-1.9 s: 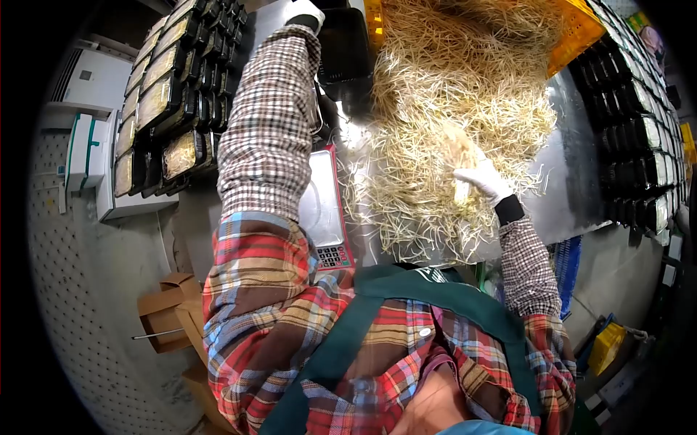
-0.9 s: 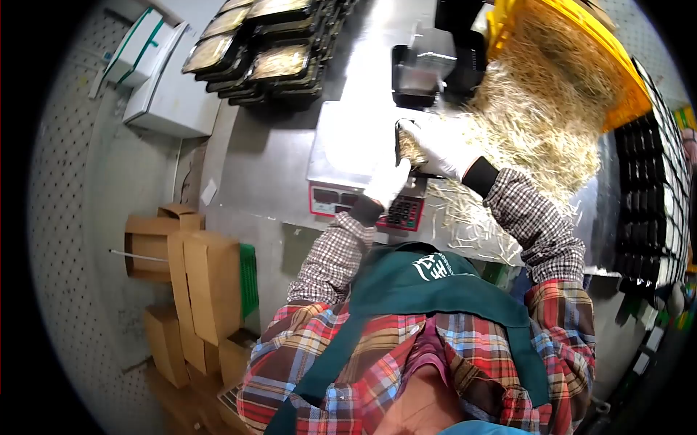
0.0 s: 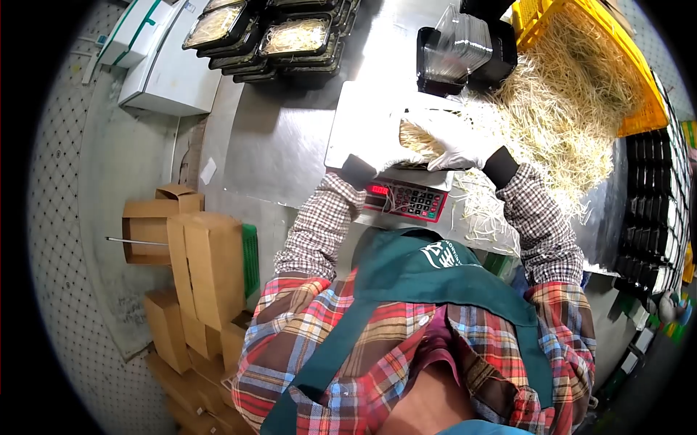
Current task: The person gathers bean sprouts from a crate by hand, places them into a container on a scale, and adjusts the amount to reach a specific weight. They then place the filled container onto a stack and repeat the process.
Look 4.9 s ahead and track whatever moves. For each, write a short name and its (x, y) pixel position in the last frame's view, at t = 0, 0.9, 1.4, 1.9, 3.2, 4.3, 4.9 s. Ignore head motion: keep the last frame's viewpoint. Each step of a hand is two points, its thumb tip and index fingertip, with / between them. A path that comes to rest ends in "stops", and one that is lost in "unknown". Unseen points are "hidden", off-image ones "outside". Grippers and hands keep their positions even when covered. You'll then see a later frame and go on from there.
bunch of bean sprouts: (427, 140) (435, 149) (442, 149) (437, 148) (443, 148) (424, 148) (433, 149)
small tuft of bean sprouts: hidden hidden hidden (515, 36) (494, 46) stops
left hand: (417, 157)/(405, 115) (434, 140)/(424, 113) (434, 140)/(430, 117) (417, 132)/(414, 117) (442, 167)/(439, 122) (415, 163)/(415, 119) (407, 160)/(404, 112)
right hand: (426, 161)/(408, 116) (443, 145)/(434, 109) (478, 140)/(476, 138) (524, 49)/(526, 45) (509, 118)/(511, 98) (434, 160)/(439, 123) (458, 165)/(453, 128)

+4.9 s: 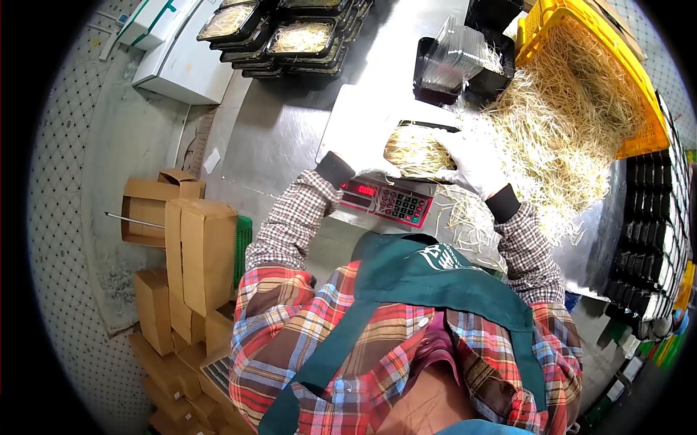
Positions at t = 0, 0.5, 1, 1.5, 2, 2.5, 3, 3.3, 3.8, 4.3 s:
black plastic tray: (421, 151) (418, 150) (421, 151) (420, 150) (424, 149) (419, 150) (415, 159) (416, 158) (359, 119) (299, 20)
bunch of bean sprouts: (420, 151) (418, 148) (427, 153) (421, 150) (423, 149) (419, 150) (415, 159) (416, 158) (359, 119) (299, 20)
clear plastic lid: hidden hidden (467, 48) (486, 47) (433, 154) (419, 149) (415, 159) (416, 158) (359, 118) (299, 19)
left hand: (395, 161)/(396, 115) (377, 131)/(375, 113) (413, 146)/(422, 126) (392, 132)/(393, 118) (396, 152)/(392, 122) (388, 111)/(384, 103) (383, 132)/(389, 123) (383, 160)/(382, 168) (338, 141)/(335, 141) (287, 31)/(288, 31)
right hand: (443, 168)/(440, 131) (403, 183)/(388, 170) (489, 71)/(493, 61) (501, 45)/(498, 37) (489, 170)/(482, 148) (452, 120)/(450, 117) (447, 134)/(446, 132) (453, 164)/(454, 160) (392, 146)/(397, 144) (422, 145)/(424, 135)

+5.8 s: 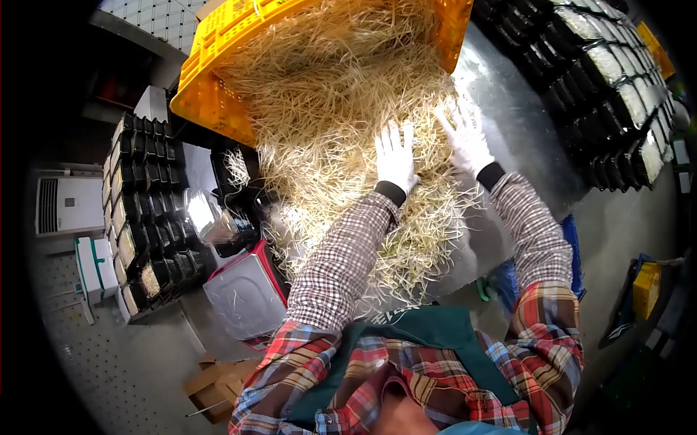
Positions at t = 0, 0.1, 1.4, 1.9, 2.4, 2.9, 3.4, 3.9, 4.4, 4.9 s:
bunch of bean sprouts: hidden hidden (372, 276) (396, 236) (341, 243) (336, 251) (323, 258) (326, 256) (325, 251) (320, 263)
left hand: (419, 179)/(405, 124) (407, 158)/(403, 118) (369, 296)/(348, 252) (344, 266)/(343, 245) (332, 246)/(316, 224) (336, 266)/(323, 242) (340, 283)/(338, 274) (336, 265)/(332, 256) (326, 267)/(317, 256) (309, 275)/(292, 263)
right hand: (454, 154)/(436, 112) (452, 148)/(429, 109) (401, 285)/(367, 246) (414, 225)/(388, 210) (368, 257)/(340, 214) (388, 214)/(374, 196) (333, 269)/(318, 238) (337, 255)/(322, 230) (343, 257)/(330, 223) (351, 237)/(341, 202)

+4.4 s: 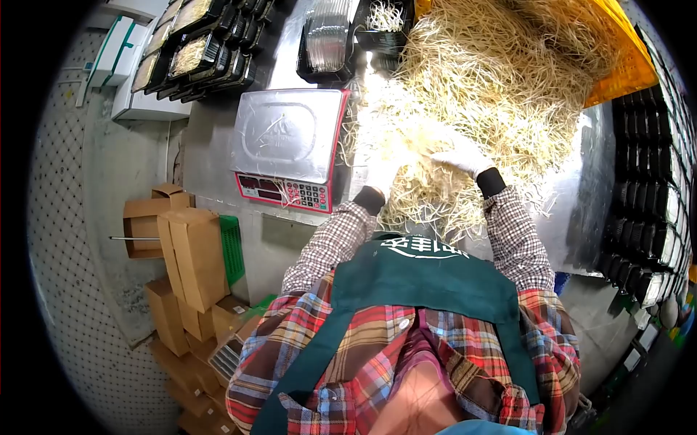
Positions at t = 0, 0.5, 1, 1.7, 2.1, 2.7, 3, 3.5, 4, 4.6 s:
small tuft of bean sprouts: (383, 16) (383, 16) (383, 16) (383, 16) (383, 16) (383, 16) (383, 16) (380, 8) outside outside
black plastic tray: (383, 17) (383, 17) (383, 17) (383, 17) (383, 17) (383, 17) (385, 20) (378, 8) outside outside
bunch of bean sprouts: (414, 141) (403, 148) (418, 139) (421, 134) (429, 123) (434, 130) (434, 121) (437, 126) (436, 142) (446, 133)
left hand: (401, 156)/(397, 141) (385, 149)/(373, 128) (413, 150)/(408, 134) (403, 137)/(404, 127) (417, 129)/(431, 136) outside outside outside outside outside
right hand: (433, 157)/(439, 122) (450, 147)/(460, 114) (426, 148)/(424, 123) (430, 138)/(450, 108) (420, 157)/(442, 108) (430, 161)/(460, 107) (436, 156)/(456, 109) (437, 158)/(462, 113) (434, 169)/(467, 121) (450, 161)/(481, 118)

